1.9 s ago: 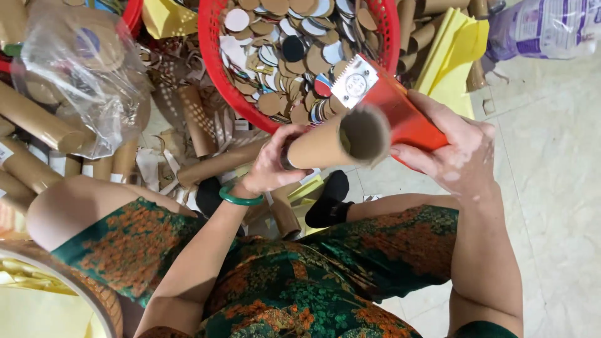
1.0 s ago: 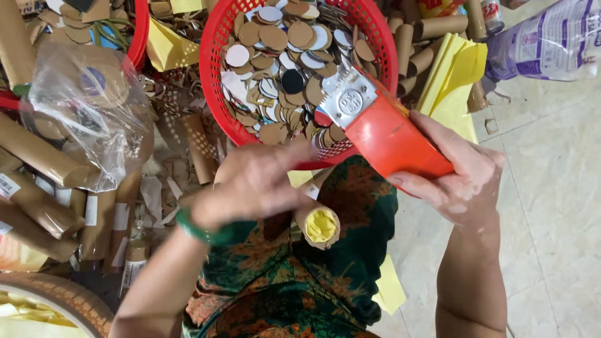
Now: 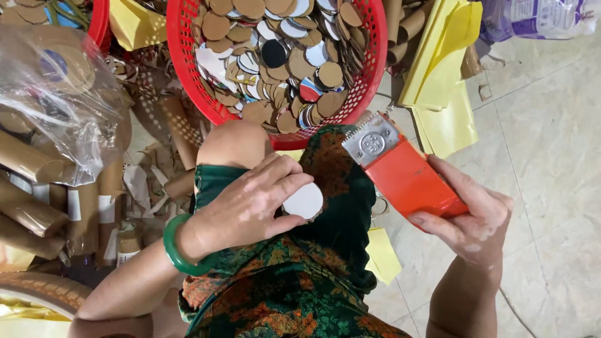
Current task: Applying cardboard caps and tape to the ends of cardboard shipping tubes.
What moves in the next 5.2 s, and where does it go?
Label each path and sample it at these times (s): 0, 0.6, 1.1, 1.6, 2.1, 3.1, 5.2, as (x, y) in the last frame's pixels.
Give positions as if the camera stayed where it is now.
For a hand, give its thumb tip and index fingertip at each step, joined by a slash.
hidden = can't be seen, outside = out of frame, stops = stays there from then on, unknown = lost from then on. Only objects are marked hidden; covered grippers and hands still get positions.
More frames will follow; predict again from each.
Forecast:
orange tape dispenser: (402, 173) (378, 245) (399, 230) (357, 221) (396, 228) (377, 216) (435, 191)
long cardboard tube with yellow paper inside: (293, 205) (291, 199) (289, 193) (289, 202) (283, 199) (283, 189) (191, 92)
left hand: (301, 224)/(311, 181) (314, 207)/(329, 193) (257, 188)/(261, 185) (289, 204)/(293, 172) (290, 223)/(311, 168) (246, 179)/(254, 175) outside
right hand: (408, 212)/(438, 160) (409, 312)/(415, 224) (418, 265)/(412, 213) (365, 257)/(369, 204) (410, 275)/(426, 213) (391, 251)/(394, 201) (441, 226)/(469, 181)

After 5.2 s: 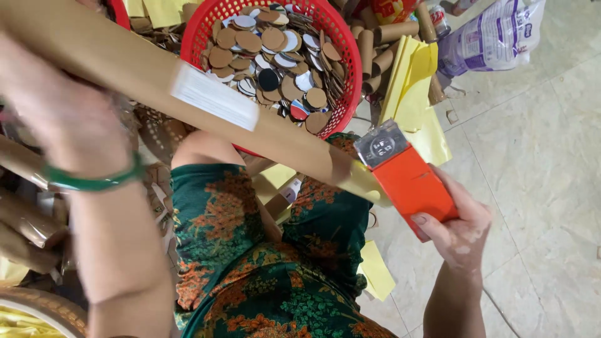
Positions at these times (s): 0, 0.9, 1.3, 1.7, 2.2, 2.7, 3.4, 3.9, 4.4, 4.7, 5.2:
orange tape dispenser: (406, 180) (540, 171) (536, 173) (533, 176) (484, 177) (394, 166) (388, 164) (382, 174) (370, 194) (349, 203) (353, 196)
long cardboard tube with yellow paper inside: (193, 96) (209, 125) (243, 100) (241, 142) (274, 179) stops
brown round cardboard cap: hidden hidden hidden hidden hidden hidden (277, 82) (286, 180) (284, 172) stops
left hand: (10, 26)/(66, 6) (272, 154)/(291, 113) (287, 157)/(276, 80) (284, 183)/(272, 116) (295, 196)/(294, 152) (262, 94)/(264, 85) (278, 83)/(276, 84) (285, 174)/(286, 165) (284, 152)/(290, 144) (298, 156)/(305, 157) (251, 153)/(251, 150)
right hand: (413, 210)/(433, 169) (502, 250)/(515, 230) unknown

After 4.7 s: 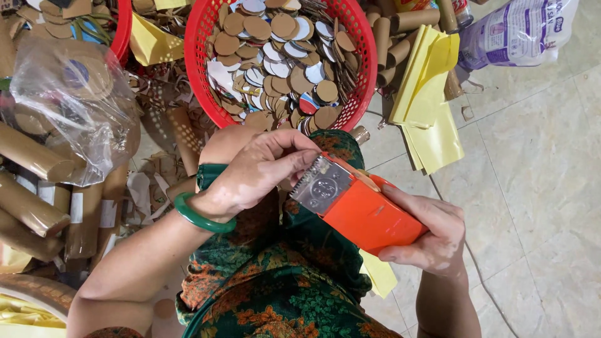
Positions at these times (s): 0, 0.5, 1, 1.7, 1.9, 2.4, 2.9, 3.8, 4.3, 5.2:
orange tape dispenser: (360, 207) (362, 197) (353, 205) (366, 210) (349, 206) (345, 208) (339, 215) (360, 201) (359, 187) (363, 123)
long cardboard tube with yellow paper inside: (289, 182) (289, 182) (284, 183) (273, 191) (273, 191) (273, 191) (277, 186) (264, 216) (275, 219) (275, 195)
brown round cardboard cap: (293, 172) (293, 172) (289, 177) (278, 183) (278, 183) (278, 183) (278, 180) (267, 209) (279, 214) (275, 193)
left hand: (309, 156)/(315, 157) (259, 149)/(259, 146) (316, 193)/(281, 151) (296, 170)/(306, 149) (288, 167)/(297, 168) (257, 158)/(258, 153) (312, 188)/(298, 159) (298, 208)/(274, 179) (305, 227)/(288, 185) (290, 205)/(272, 174)
right hand: (380, 258)/(391, 187) (380, 219)/(373, 190) (357, 226)/(358, 184) (389, 257)/(397, 189) (375, 265)/(383, 189) (358, 236)/(357, 193) (345, 244)/(345, 205) (372, 245)/(382, 191) (369, 223)/(382, 172) (375, 138)/(380, 109)

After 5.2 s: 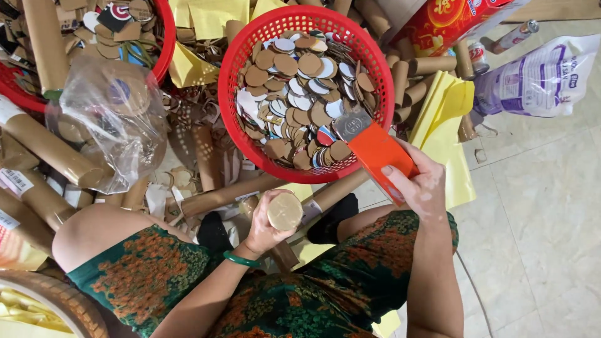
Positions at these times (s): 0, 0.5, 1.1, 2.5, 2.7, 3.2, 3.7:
orange tape dispenser: (376, 152) (370, 147) (369, 145) (333, 127) (333, 129) (333, 124) (321, 108)
long cardboard tube with yellow paper inside: (285, 214) (263, 209) (275, 200) (205, 234) stops
brown round cardboard cap: (285, 211) (257, 212) (264, 209) hidden hidden hidden hidden
left hand: (297, 224)/(283, 193) (286, 224)/(265, 192) (292, 219)/(267, 192) (285, 160)/(284, 145) (288, 151)/(287, 135) (287, 152)/(286, 135) (290, 152)/(289, 122)
right hand: (386, 168)/(392, 141) (380, 163)/(388, 135) (377, 164)/(386, 136) (346, 150)/(352, 116) (342, 145)/(349, 116) (341, 143)/(346, 120) (320, 130)/(334, 103)

